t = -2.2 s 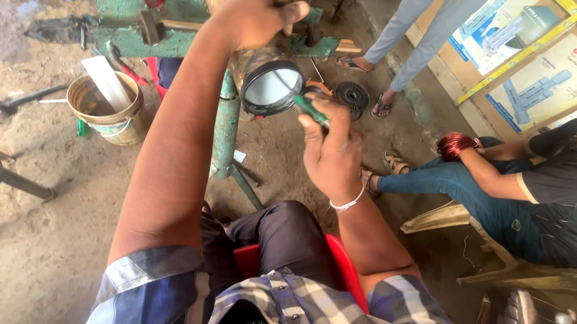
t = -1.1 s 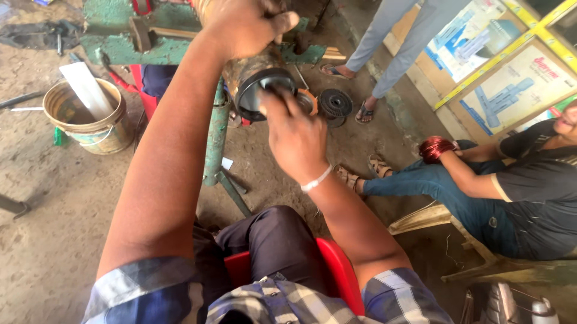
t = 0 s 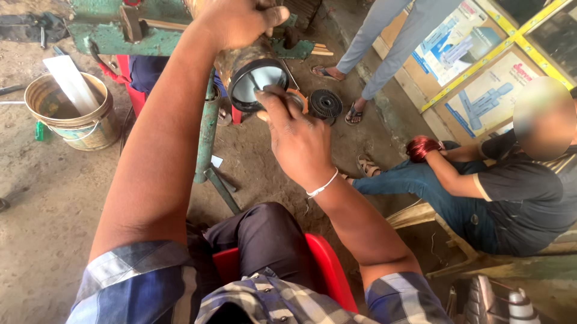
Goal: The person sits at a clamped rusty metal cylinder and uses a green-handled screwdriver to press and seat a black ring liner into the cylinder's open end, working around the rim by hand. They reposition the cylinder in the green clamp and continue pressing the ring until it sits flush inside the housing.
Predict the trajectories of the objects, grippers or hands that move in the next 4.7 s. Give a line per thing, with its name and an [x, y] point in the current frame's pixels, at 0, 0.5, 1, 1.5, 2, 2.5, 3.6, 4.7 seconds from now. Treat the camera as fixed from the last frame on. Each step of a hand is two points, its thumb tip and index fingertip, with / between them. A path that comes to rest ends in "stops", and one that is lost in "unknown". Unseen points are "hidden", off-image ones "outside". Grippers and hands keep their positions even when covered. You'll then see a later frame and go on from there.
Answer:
left hand: [286, 14]/[269, 29] [287, 13]/[272, 22] [286, 15]/[270, 26] [285, 15]/[266, 28] [285, 14]/[266, 28] [290, 10]/[276, 17] [284, 18]/[275, 22] [286, 13]/[273, 23]
right hand: [267, 115]/[262, 94] [269, 118]/[259, 98] [253, 108]/[251, 85] [253, 106]/[248, 82] [256, 108]/[247, 86] [269, 122]/[255, 101] [252, 114]/[243, 91] [260, 117]/[251, 92]

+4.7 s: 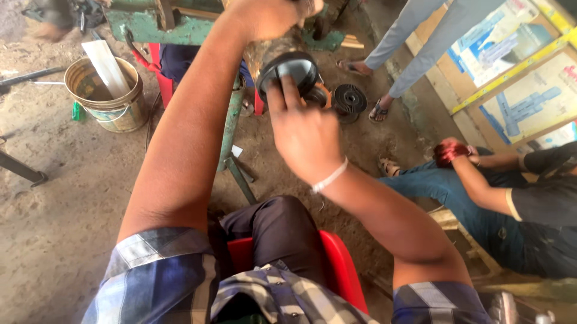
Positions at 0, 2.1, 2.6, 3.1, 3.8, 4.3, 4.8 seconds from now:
green-handled screwdriver: [279, 79] hidden [335, 128] [299, 79] [286, 84] [287, 78] [287, 72]
rusty metal cylinder with black rim: [275, 48] hidden [280, 37] [278, 39] [276, 40] [277, 42] [277, 45]

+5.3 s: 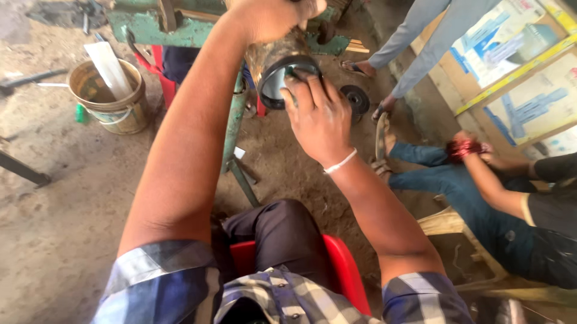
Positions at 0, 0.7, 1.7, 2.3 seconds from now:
green-handled screwdriver: [289, 74] [288, 198] [263, 204] [275, 189]
rusty metal cylinder with black rim: [278, 49] outside [278, 15] [273, 83]
left hand: [325, 4]/[306, 19] [328, 9]/[311, 26] [282, 80]/[272, 30] [254, 84]/[244, 68]
right hand: [283, 96]/[290, 82] [294, 193]/[295, 190] [259, 201]/[262, 200] [269, 188]/[274, 184]

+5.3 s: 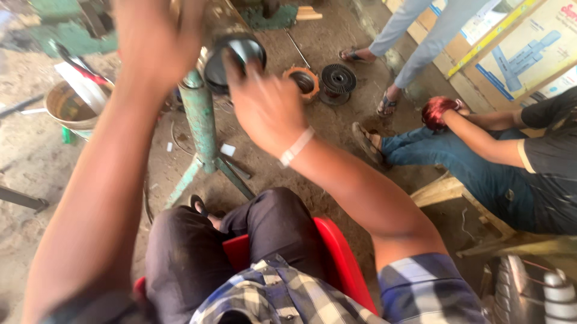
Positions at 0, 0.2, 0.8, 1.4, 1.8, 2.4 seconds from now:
black smartphone in green case: hidden hidden hidden hidden [156, 285] [171, 277]
left hand: [198, 0]/outside [188, 199]/[220, 175] outside outside [91, 267]/[175, 238] [129, 257]/[178, 246]
right hand: [245, 80]/[233, 50] [245, 77]/[238, 56] [252, 72]/[252, 70] [249, 69]/[250, 72] [254, 75]/[252, 68] [259, 73]/[257, 67]

